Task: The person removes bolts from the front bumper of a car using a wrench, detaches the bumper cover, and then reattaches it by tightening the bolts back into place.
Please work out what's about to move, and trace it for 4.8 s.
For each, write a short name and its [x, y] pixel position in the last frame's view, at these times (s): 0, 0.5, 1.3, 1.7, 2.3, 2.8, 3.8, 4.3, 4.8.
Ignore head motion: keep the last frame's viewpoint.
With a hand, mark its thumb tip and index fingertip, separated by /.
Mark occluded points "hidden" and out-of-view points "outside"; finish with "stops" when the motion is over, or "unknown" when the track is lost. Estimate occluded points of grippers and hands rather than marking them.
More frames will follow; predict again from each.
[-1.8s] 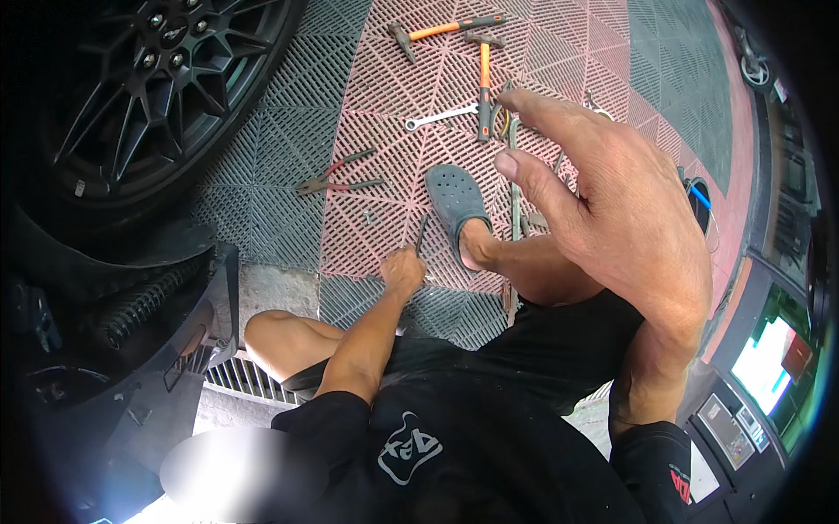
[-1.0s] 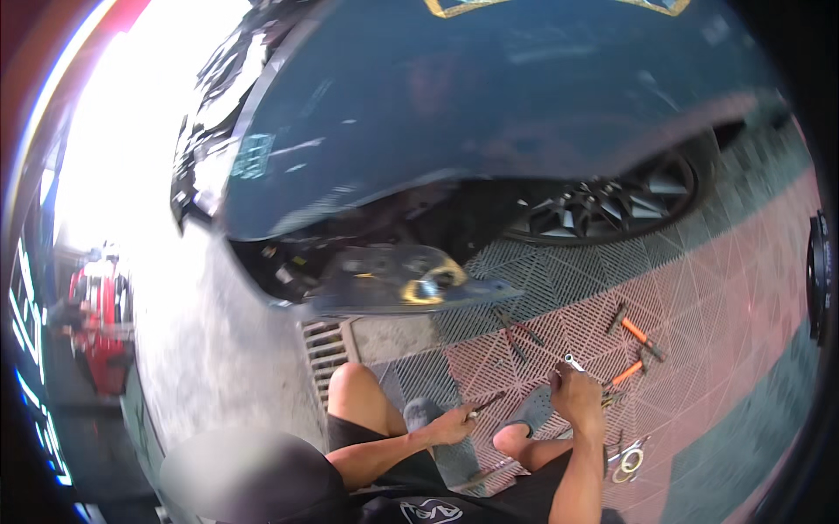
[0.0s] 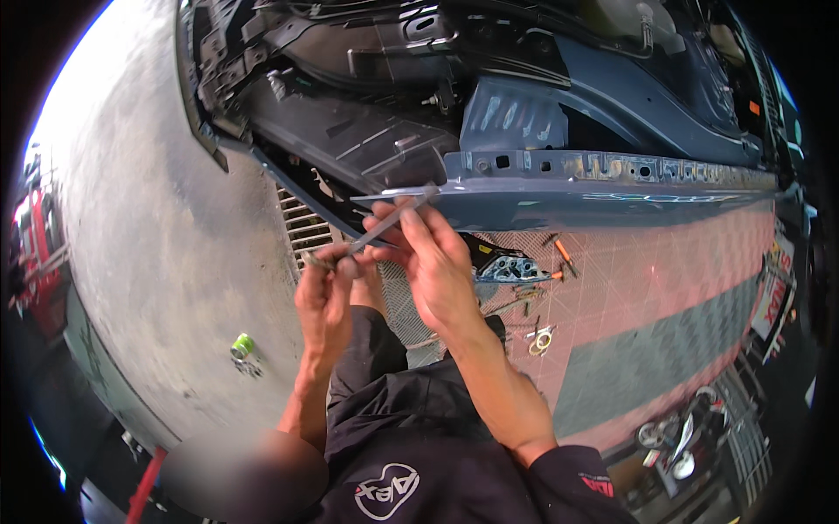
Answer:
T-handle socket wrench: [378, 231] [364, 163] [350, 151] [331, 147] [331, 131] [335, 137] [322, 127] [277, 295] [391, 300]
left hand: [344, 260]/[348, 250] [327, 151]/[338, 156] [311, 139]/[325, 149] [287, 169]/[286, 134] [304, 127]/[311, 145] [309, 150]/[312, 134] [296, 151]/[303, 126] [283, 305]/[288, 297] [408, 320]/[396, 321]
right hand: [409, 212]/[397, 196] [388, 125]/[384, 124] [383, 121]/[365, 129] [365, 122]/[346, 130] [365, 113]/[351, 128] [374, 104]/[362, 114] [365, 96]/[358, 113] [329, 311]/[325, 304] [398, 373]/[415, 371]

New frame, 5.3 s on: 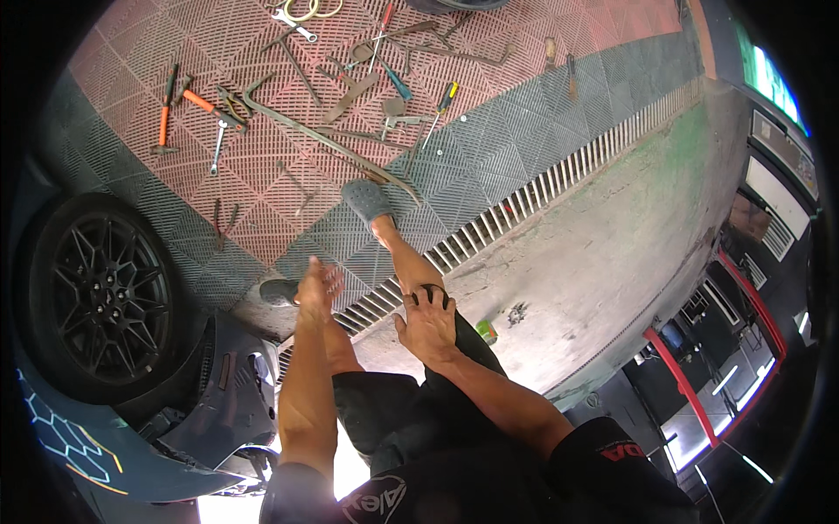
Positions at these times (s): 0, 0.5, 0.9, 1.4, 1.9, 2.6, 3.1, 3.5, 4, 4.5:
left hand: [313, 256]/[320, 261] [383, 369]/[335, 354] [388, 368]/[345, 355] [382, 371]/[344, 351] [400, 364]/[359, 347] [468, 362]/[447, 361] [533, 363]/[532, 355] [602, 329]/[603, 320] [579, 333]/[576, 324] [557, 358]/[553, 348]
right hand: [398, 319]/[410, 297] [402, 314]/[412, 295] [418, 362]/[437, 314] [413, 369]/[432, 330] [474, 354]/[493, 325] [542, 320]/[541, 302] [554, 307]/[550, 287] [572, 305]/[560, 288] [558, 346]/[545, 330] [581, 269]/[575, 246]

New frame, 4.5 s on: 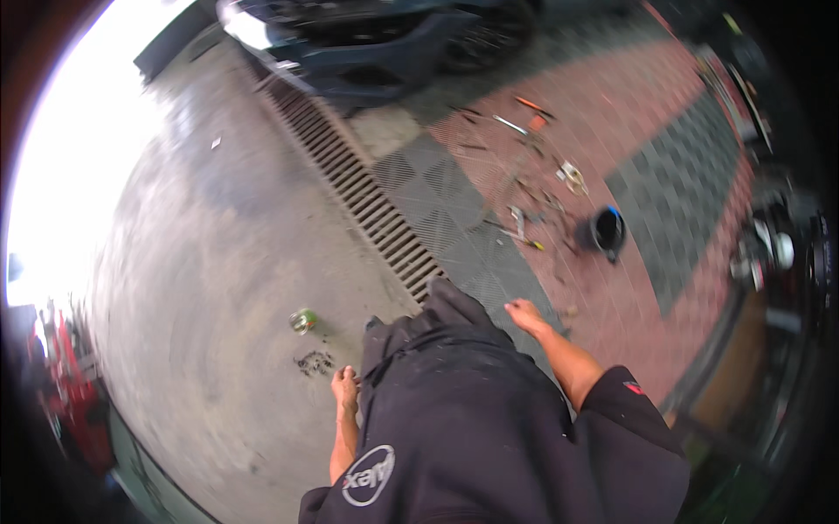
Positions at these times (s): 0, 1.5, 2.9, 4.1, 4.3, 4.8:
small metal wrench: hidden hidden [517, 211] [509, 221] [507, 221] [499, 225]
left hand: [349, 366]/[350, 366] [377, 337]/[371, 332] [451, 249]/[434, 246] [448, 243]/[427, 244] [446, 246]/[427, 246] [451, 252]/[433, 254]
right hand: [506, 306]/[511, 305] [510, 419]/[507, 417] [515, 214]/[515, 218] [506, 219]/[512, 219] [505, 220]/[510, 221] [493, 229]/[492, 237]

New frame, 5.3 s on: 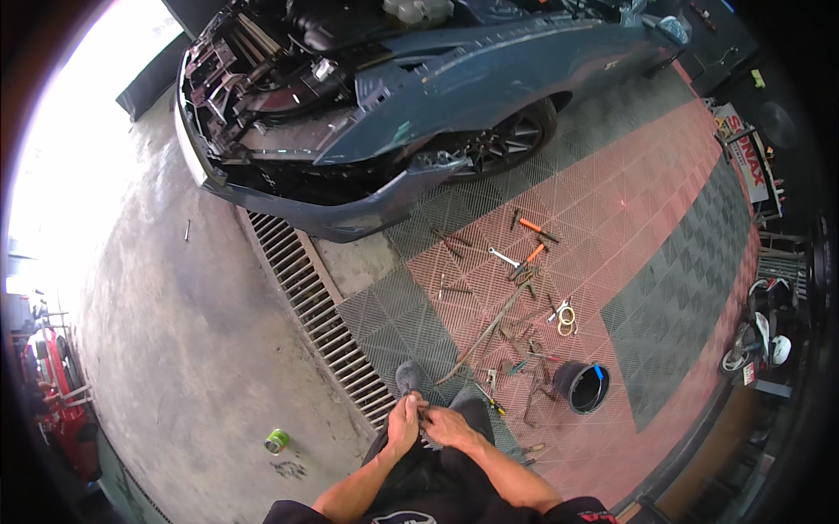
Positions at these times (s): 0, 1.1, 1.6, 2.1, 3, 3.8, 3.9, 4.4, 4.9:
small metal wrench: [421, 410] [334, 136] [349, 117] [343, 106] [337, 103] [329, 108] [337, 105] [347, 106] [348, 109]
left hand: [412, 397]/[419, 398] [334, 141]/[333, 140] [362, 125]/[345, 119] [355, 106]/[352, 116] [341, 83]/[334, 102] [330, 104]/[331, 112] [340, 104]/[339, 109] [361, 112]/[356, 108] [365, 117]/[359, 110]
right hand: [420, 422]/[422, 416] [468, 124]/[438, 125] [468, 127]/[441, 125] [468, 128]/[439, 127] [468, 135]/[442, 136] [468, 131]/[441, 131] stops

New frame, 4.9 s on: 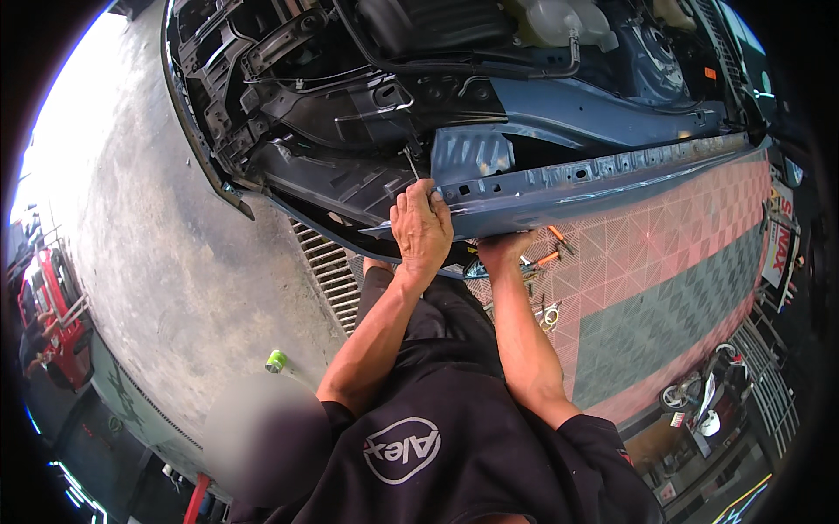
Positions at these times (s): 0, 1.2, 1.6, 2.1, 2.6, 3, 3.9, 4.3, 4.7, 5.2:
small metal wrench: [413, 166] [405, 166] [409, 166] [374, 168] [408, 168] [413, 167] [412, 144] [360, 170] [406, 166] [412, 165]
left hand: [434, 195]/[429, 182] [417, 187]/[413, 174] [426, 181]/[423, 172] [376, 160]/[382, 156] [424, 195]/[419, 180] [434, 202]/[425, 180] [408, 143]/[403, 145] [367, 158]/[377, 156] [421, 190]/[417, 173] [441, 199]/[427, 175]

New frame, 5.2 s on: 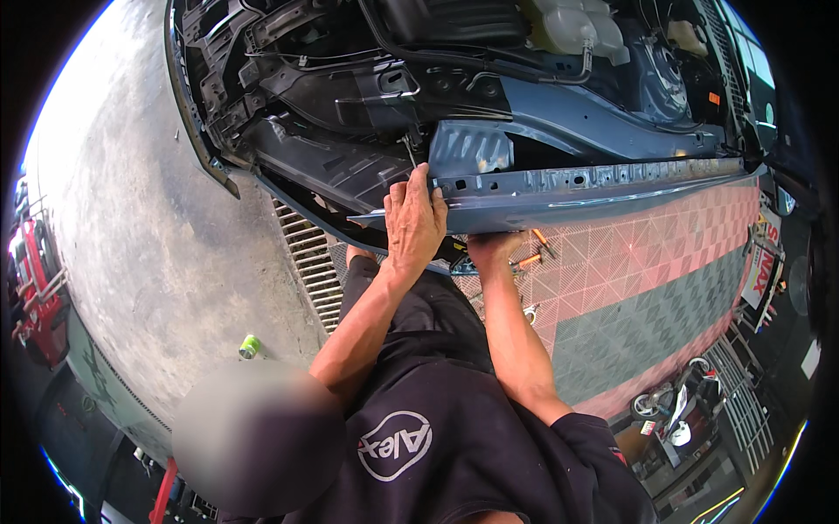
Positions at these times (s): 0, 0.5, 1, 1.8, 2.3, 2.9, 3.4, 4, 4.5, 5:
small metal wrench: [410, 155] [391, 112] [397, 160] [390, 123] [313, 206] [399, 148] [397, 144] [329, 145] [380, 154] [416, 139]
left hand: [436, 192]/[424, 166] [388, 99]/[385, 114] [405, 183]/[406, 169] [375, 96]/[384, 113] [296, 210]/[314, 198] [403, 149]/[401, 136] [405, 143]/[403, 135] [326, 126]/[335, 163] [380, 159]/[382, 157] [421, 134]/[408, 140]
right hand: [534, 213]/[505, 188] [532, 212]/[504, 188] [536, 214]/[506, 189] [532, 213]/[507, 189] [542, 218]/[513, 184] [541, 226]/[519, 191] [536, 232]/[517, 199] [537, 228]/[519, 194] stops

